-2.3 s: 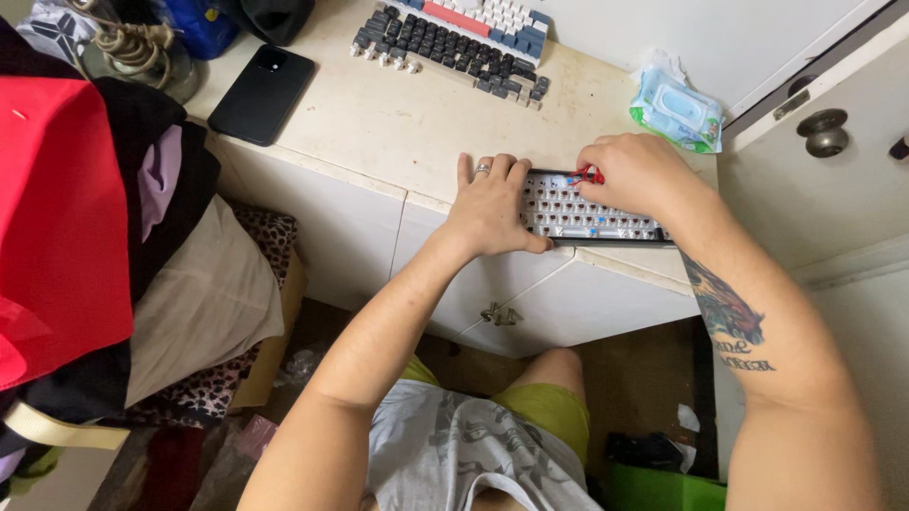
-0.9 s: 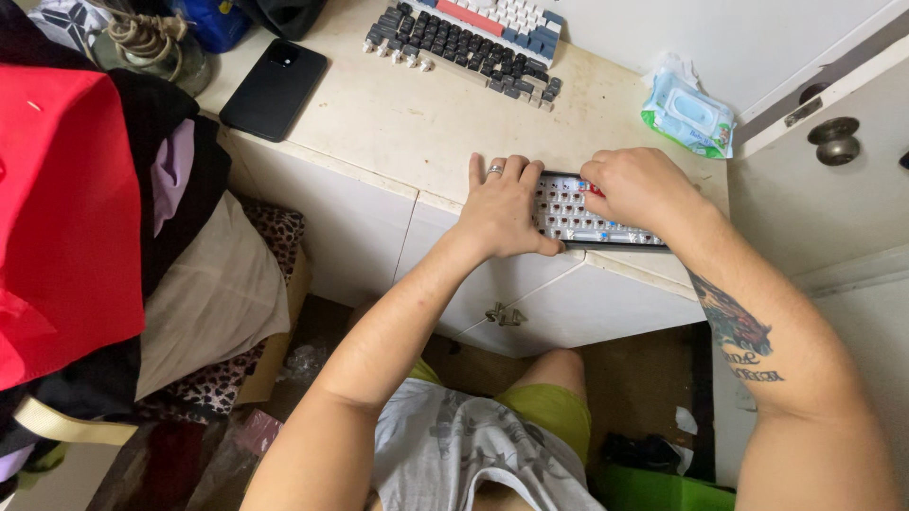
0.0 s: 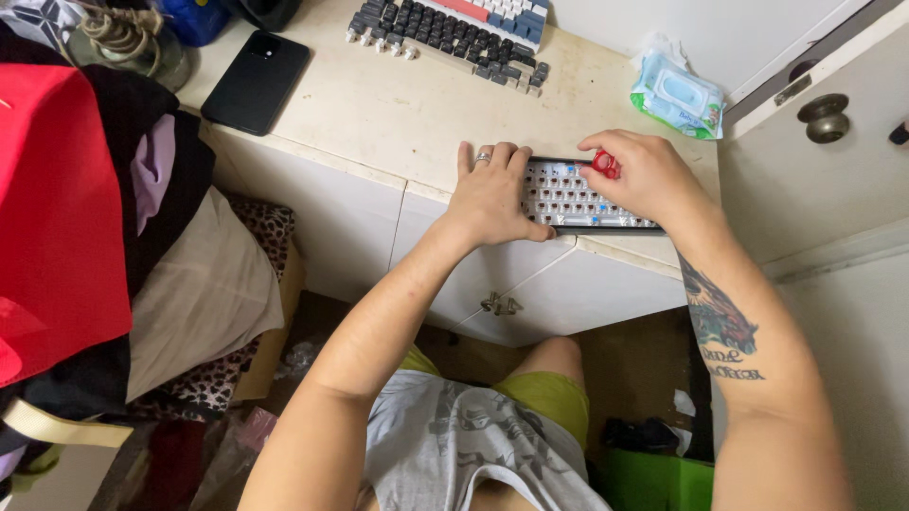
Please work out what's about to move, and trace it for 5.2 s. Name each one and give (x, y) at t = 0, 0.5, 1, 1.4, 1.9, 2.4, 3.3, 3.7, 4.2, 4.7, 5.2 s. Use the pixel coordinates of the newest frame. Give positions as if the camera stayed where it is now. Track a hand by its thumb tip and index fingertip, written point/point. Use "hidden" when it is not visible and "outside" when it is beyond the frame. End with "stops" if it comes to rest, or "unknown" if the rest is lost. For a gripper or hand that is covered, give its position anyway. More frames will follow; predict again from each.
black keyboard without keycaps: (585, 196) (583, 195) (618, 200) stops
red switch puller: (604, 163) (612, 174) (599, 217) (615, 255) (644, 298) (644, 327) (621, 329) (606, 323) (603, 320) (609, 293) (615, 221)
left hand: (546, 240)/(522, 150) (560, 212)/(545, 140) (569, 216)/(568, 207) (597, 243)/(603, 230) (616, 294)/(631, 285) (617, 318)/(634, 308) (611, 327)/(620, 315) (590, 315)/(600, 306) (584, 309)/(590, 301) (589, 284)/(599, 276) (592, 212)/(593, 201)
right hand: (583, 175)/(583, 146) (591, 179)/(598, 140) (584, 220)/(596, 197) (600, 249)/(605, 240) (630, 299)/(639, 281) (627, 324)/(627, 317) (629, 328)/(606, 325) (600, 329)/(594, 305) (647, 315)/(608, 288) (590, 309)/(597, 285) (596, 226)/(605, 205)

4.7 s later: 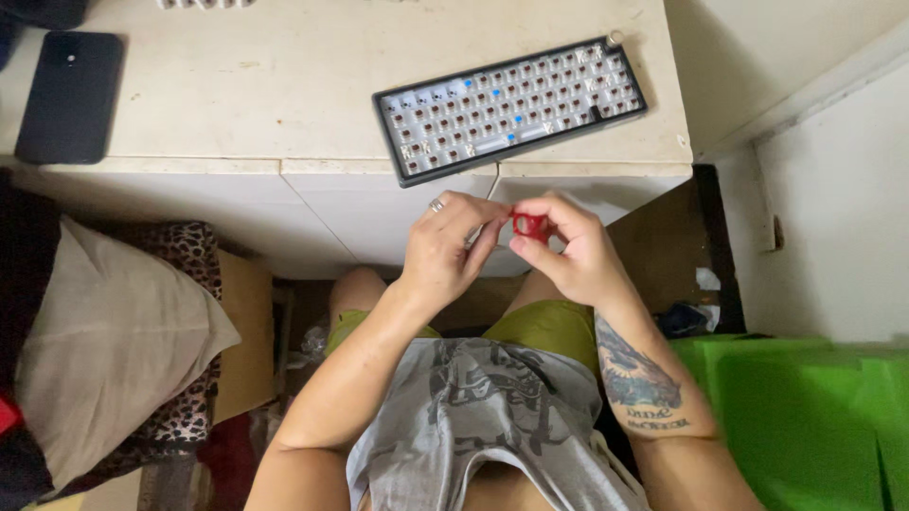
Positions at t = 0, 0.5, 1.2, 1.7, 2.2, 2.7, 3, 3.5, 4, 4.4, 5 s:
black keyboard without keycaps: (510, 109) (510, 109) (501, 106) (478, 112) (478, 112) (478, 112) (478, 112) (478, 112) (478, 112) (478, 112) (521, 102)
red switch puller: (527, 224) (492, 142) (481, 76) (473, 74) (488, 67) (479, 71) (473, 73) (466, 79) (472, 81) (490, 80) (519, 80)
left hand: (497, 222)/(501, 212) (465, 137)/(457, 126) (462, 167)/(414, 72) (462, 167)/(414, 73) (460, 166)/(412, 77) (460, 165)/(412, 75) (459, 166)/(411, 74) (459, 168)/(412, 77) (458, 171)/(410, 79) (460, 160)/(430, 86) (489, 66)/(487, 64)
right hand: (516, 245)/(518, 216) (482, 151)/(483, 122) (476, 83)/(478, 59) (471, 83)/(475, 68) (477, 77)/(483, 65) (473, 80)/(472, 70) (466, 86)/(471, 74) (469, 90)/(472, 73) (470, 92)/(472, 73) (482, 87)/(473, 67) (487, 133)/(490, 40)

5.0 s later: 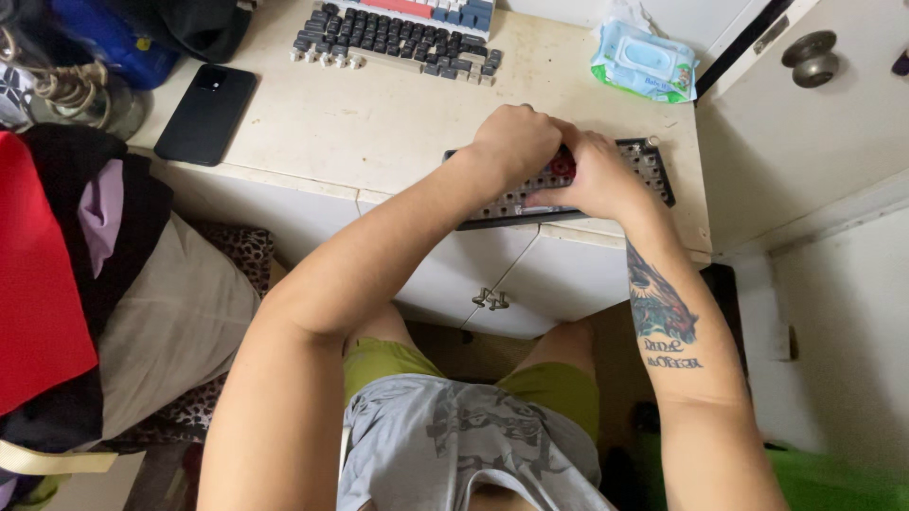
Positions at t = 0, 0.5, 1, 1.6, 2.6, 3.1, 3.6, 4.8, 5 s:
black keyboard without keycaps: (561, 182) (562, 179) (567, 183) (558, 182) (558, 182) (558, 182) (558, 182) (542, 177) (537, 179)
red switch puller: (561, 165) (561, 165) (561, 165) (561, 165) (561, 165) (561, 165) hidden (545, 149) (536, 149)
small white keyboard switch: hidden hidden hidden (523, 156) (412, 90) (367, 68) (392, 63) (361, 67) (361, 67)
left hand: (536, 150)/(535, 149) (535, 151)/(533, 145) (523, 161)/(529, 147) (486, 155)/(484, 133) (378, 117)/(342, 83) (369, 116)/(327, 76) (363, 114)/(337, 78) (489, 225)/(484, 137) (490, 195)/(476, 131)
right hand: (528, 202)/(542, 132) (524, 204)/(545, 139) (525, 206)/(553, 114) (529, 165)/(523, 150) (412, 95)/(407, 82) (365, 70)/(364, 61) (386, 59)/(387, 58) (536, 159)/(537, 147) (530, 155)/(524, 142)

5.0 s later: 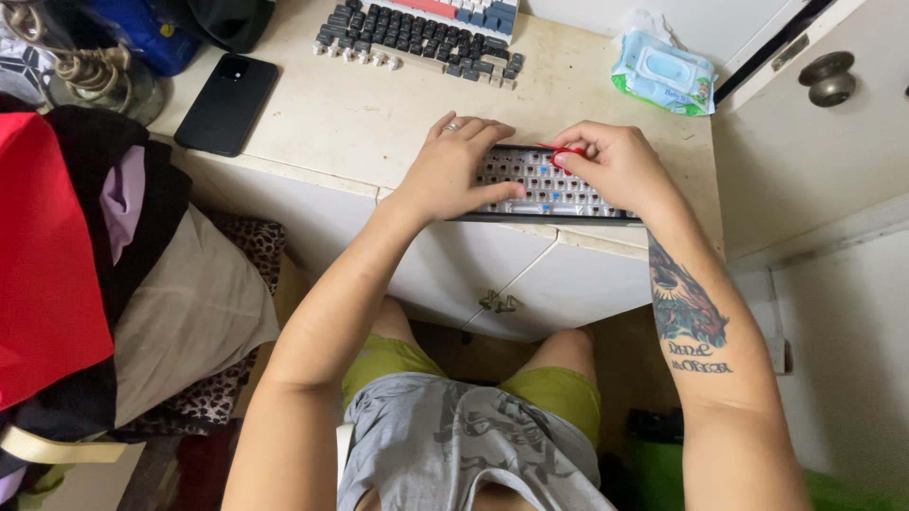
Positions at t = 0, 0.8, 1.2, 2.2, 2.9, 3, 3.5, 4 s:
red switch puller: (568, 155) (566, 153) (561, 154) (539, 147) (554, 155) (556, 149) (551, 161) (551, 155)
left hand: (520, 197)/(509, 133) (510, 210)/(505, 146) (510, 211)/(504, 149) (526, 234)/(523, 153) (536, 185)/(522, 159) (530, 174)/(523, 167) (525, 183)/(517, 156) (532, 214)/(521, 164)
right hand: (560, 160)/(554, 147) (551, 155)/(548, 148) (544, 153)/(545, 151) (548, 143)/(541, 146) (546, 164)/(543, 148) stops

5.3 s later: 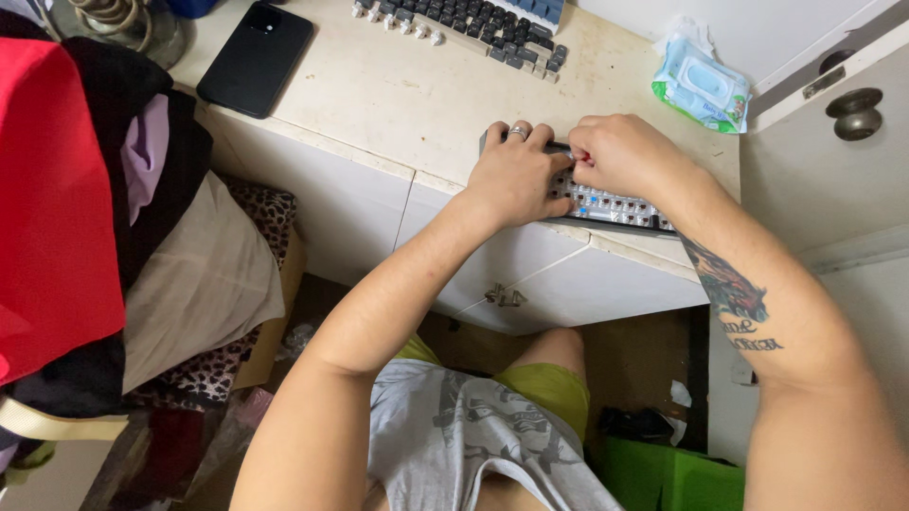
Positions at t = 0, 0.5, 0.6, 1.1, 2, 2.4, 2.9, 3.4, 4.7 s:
red switch puller: (582, 158) (591, 152) (600, 151) (641, 162) hidden hidden (634, 160) stops
small white keyboard switch: (575, 162) (576, 154) (580, 158) (575, 150) (564, 134) (521, 101) (459, 45) (451, 39) (472, 37)
left hand: (567, 210)/(562, 169) (567, 209)/(560, 170) (567, 209)/(563, 168) (569, 154)/(579, 152) (573, 148)/(576, 127) (475, 113)/(473, 72) (438, 93)/(409, 43) (438, 91)/(406, 41) (438, 94)/(419, 42)
right hand: (581, 169)/(587, 160) (589, 153)/(601, 149) (596, 152)/(605, 148) (609, 167)/(614, 162) (573, 142)/(580, 129) (524, 110)/(520, 95) (461, 48)/(460, 38) (455, 39)/(455, 32) (477, 38)/(481, 32)

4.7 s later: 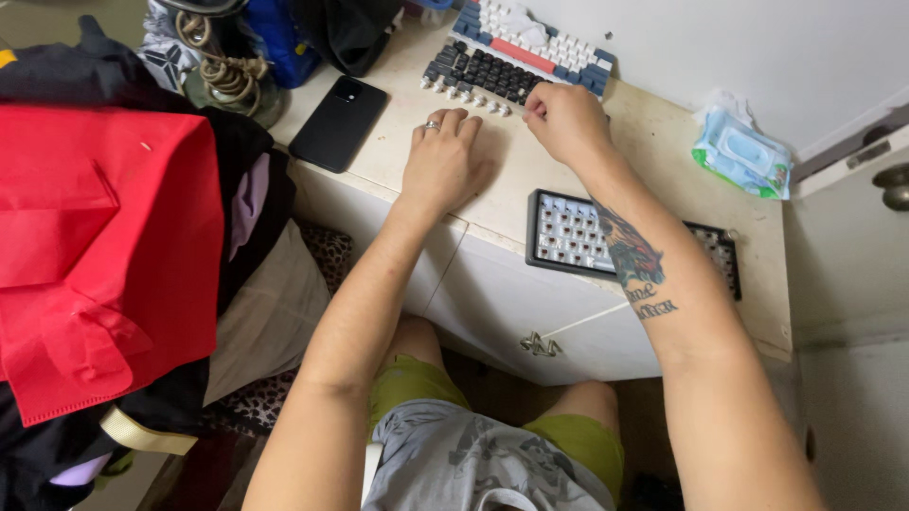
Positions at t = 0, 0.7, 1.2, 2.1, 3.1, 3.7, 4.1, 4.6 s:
red switch puller: (671, 240) (671, 240) (677, 244) (654, 234) (633, 224) (634, 228) (638, 229) (646, 228)
small white keyboard switch: (523, 114) (500, 114) stops
left hand: (490, 164)/(477, 121) (620, 266)/(609, 229) (632, 267)/(610, 220) (621, 275)/(624, 232) stops
right hand: (528, 117)/(532, 112) (667, 226)/(672, 224) (665, 248)/(668, 240) (634, 233)/(649, 232) (628, 234)/(635, 225) (629, 228)/(636, 224) (630, 230)/(634, 223) (637, 227)/(642, 222)

